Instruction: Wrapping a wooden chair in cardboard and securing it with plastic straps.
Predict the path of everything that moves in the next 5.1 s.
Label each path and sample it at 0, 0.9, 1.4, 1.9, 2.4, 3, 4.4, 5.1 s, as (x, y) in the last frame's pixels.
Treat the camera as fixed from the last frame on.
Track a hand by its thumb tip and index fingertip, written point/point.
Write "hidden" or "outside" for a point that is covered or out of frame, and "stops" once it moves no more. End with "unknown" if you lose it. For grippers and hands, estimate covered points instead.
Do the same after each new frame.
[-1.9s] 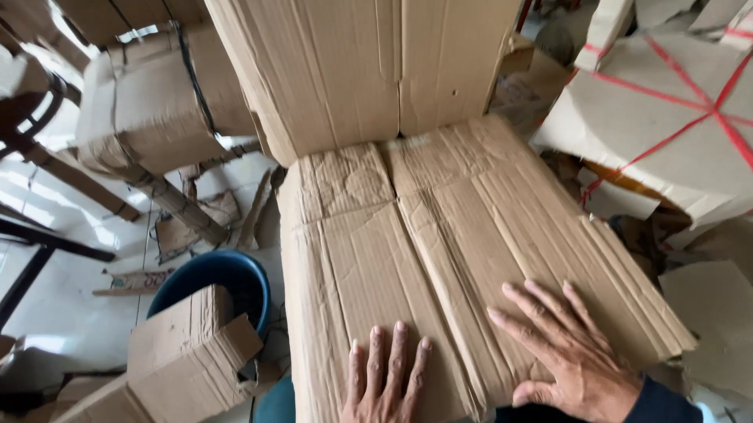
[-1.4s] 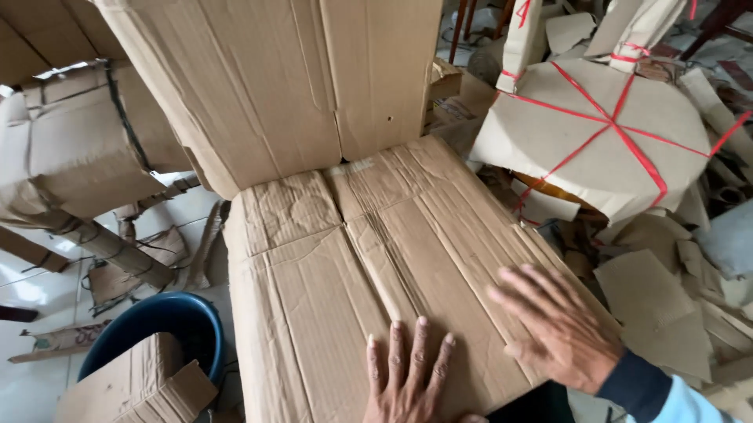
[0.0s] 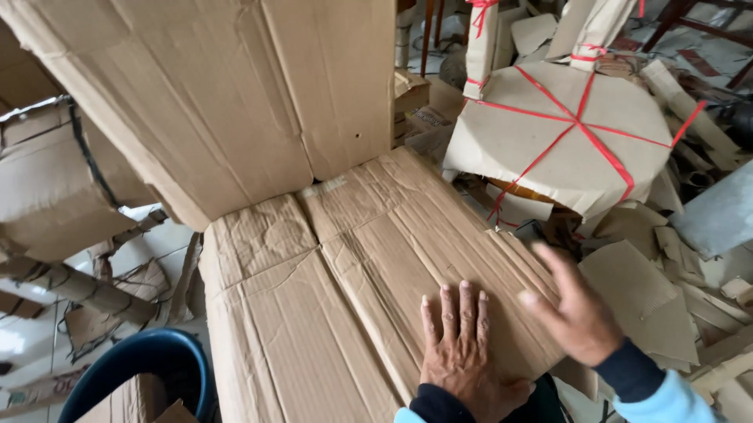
left hand: (531, 384)/(482, 291) (538, 375)/(490, 289) (534, 373)/(500, 281) (509, 330)/(502, 293) (488, 391)/(458, 311) outside/(374, 362) (311, 394)/(261, 357) (256, 248)/(227, 273)
right hand: (536, 293)/(535, 254) (483, 417)/(488, 403) unknown

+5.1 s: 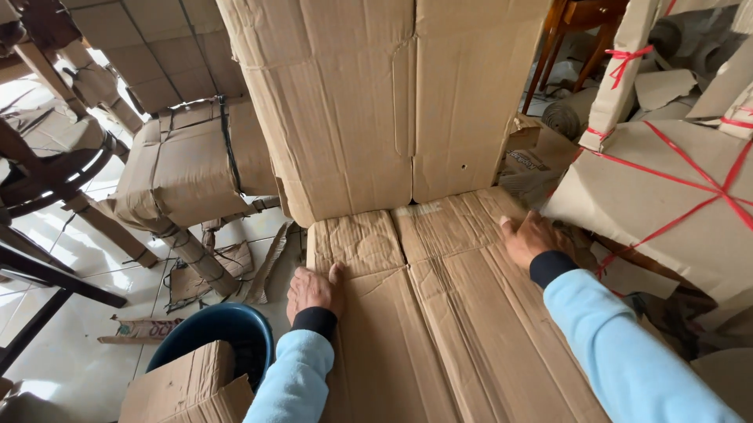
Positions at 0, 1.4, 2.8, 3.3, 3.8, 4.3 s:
creased brown cardboard sheet: (438, 323) (438, 327) (454, 330) (449, 318) (449, 320) (443, 314)
left hand: (340, 261)/(308, 278) (328, 358)/(301, 395) outside/(473, 408) outside/(443, 414) outside/(412, 420) outside
right hand: (504, 222)/(531, 220) (597, 305)/(603, 295) (570, 412)/(544, 385) (626, 405)/(580, 368) outside/(603, 364) (642, 401)/(608, 366)

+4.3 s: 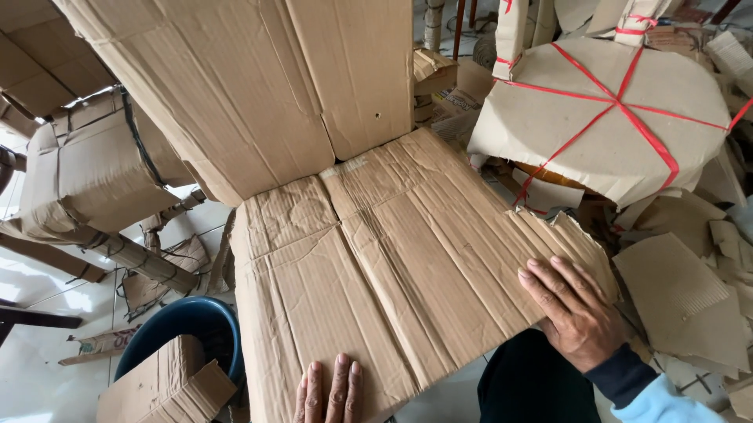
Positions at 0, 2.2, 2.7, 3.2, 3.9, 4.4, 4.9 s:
creased brown cardboard sheet: (379, 261) hidden (358, 268) (370, 271) (384, 261) (377, 260) (381, 276)

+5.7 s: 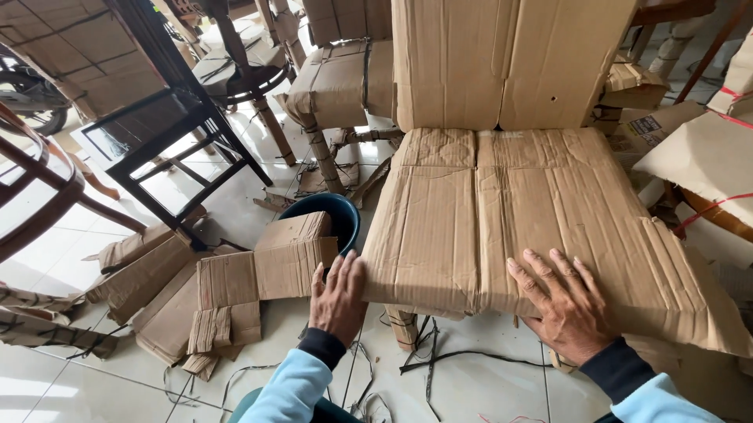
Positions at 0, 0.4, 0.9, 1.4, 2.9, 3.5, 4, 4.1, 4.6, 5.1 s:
left hand: (372, 298)/(365, 268) (415, 278)/(422, 261) (432, 306)/(424, 262) (368, 324)/(350, 331) (340, 319)/(339, 315) (375, 318)/(368, 298) (383, 328)/(373, 301) (386, 328)/(372, 299) (354, 310)/(355, 293) (358, 312)/(345, 299)
right hand: (519, 318)/(510, 265) (500, 310)/(508, 261) (513, 336)/(516, 298) (474, 343)/(478, 323) (451, 328)/(454, 337) (450, 331)/(458, 326) (451, 324)/(453, 326) (451, 326)/(452, 326) (446, 334)/(454, 343) (451, 338)/(455, 348)

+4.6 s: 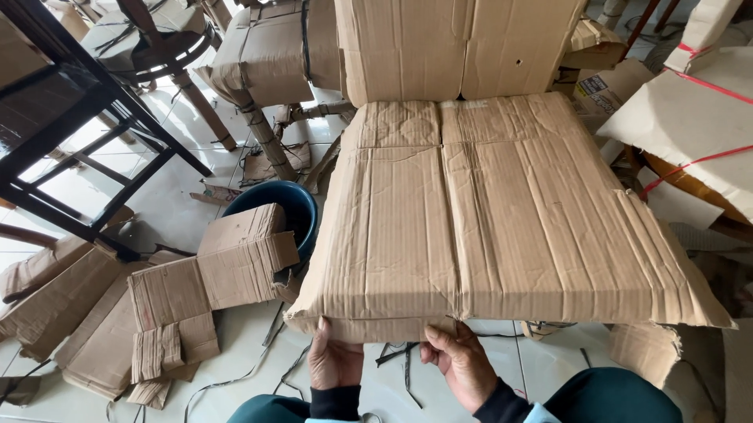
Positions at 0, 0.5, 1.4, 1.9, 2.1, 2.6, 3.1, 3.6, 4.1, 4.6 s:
left hand: (323, 319)/(323, 297) (329, 323)/(313, 308) (352, 326)/(351, 315) (369, 328)/(356, 302) (374, 325)/(359, 301) (399, 326)/(389, 320) (437, 332)/(437, 330) (497, 331)/(488, 320) (484, 327)/(478, 321) (479, 329)/(470, 314)
right hand: (428, 332)/(438, 341) (434, 337)/(439, 347) (438, 329)/(442, 337) (435, 316)/(440, 310) (432, 316)/(436, 309) (505, 337)/(495, 329) (573, 317)/(544, 311) (623, 340)/(633, 337) (708, 352)/(648, 358) (686, 349)/(620, 313)

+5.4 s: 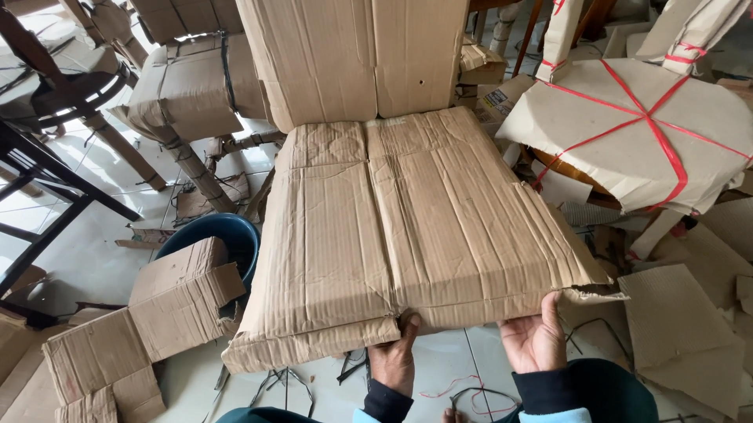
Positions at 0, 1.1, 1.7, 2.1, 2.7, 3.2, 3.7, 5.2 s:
left hand: (417, 316)/(408, 307) (384, 344)/(373, 328) (386, 363)/(375, 348) (391, 335)/(378, 325) (393, 336)/(381, 318) (396, 328)/(393, 315) (405, 318)/(394, 307) (347, 330)/(350, 256)
right hand: (560, 292)/(535, 276) (548, 273)/(532, 260) (578, 291)/(557, 272) (586, 284)/(569, 272) (589, 281)/(557, 261) (600, 289)/(558, 256) (588, 278)/(558, 272) (374, 320)/(354, 272)

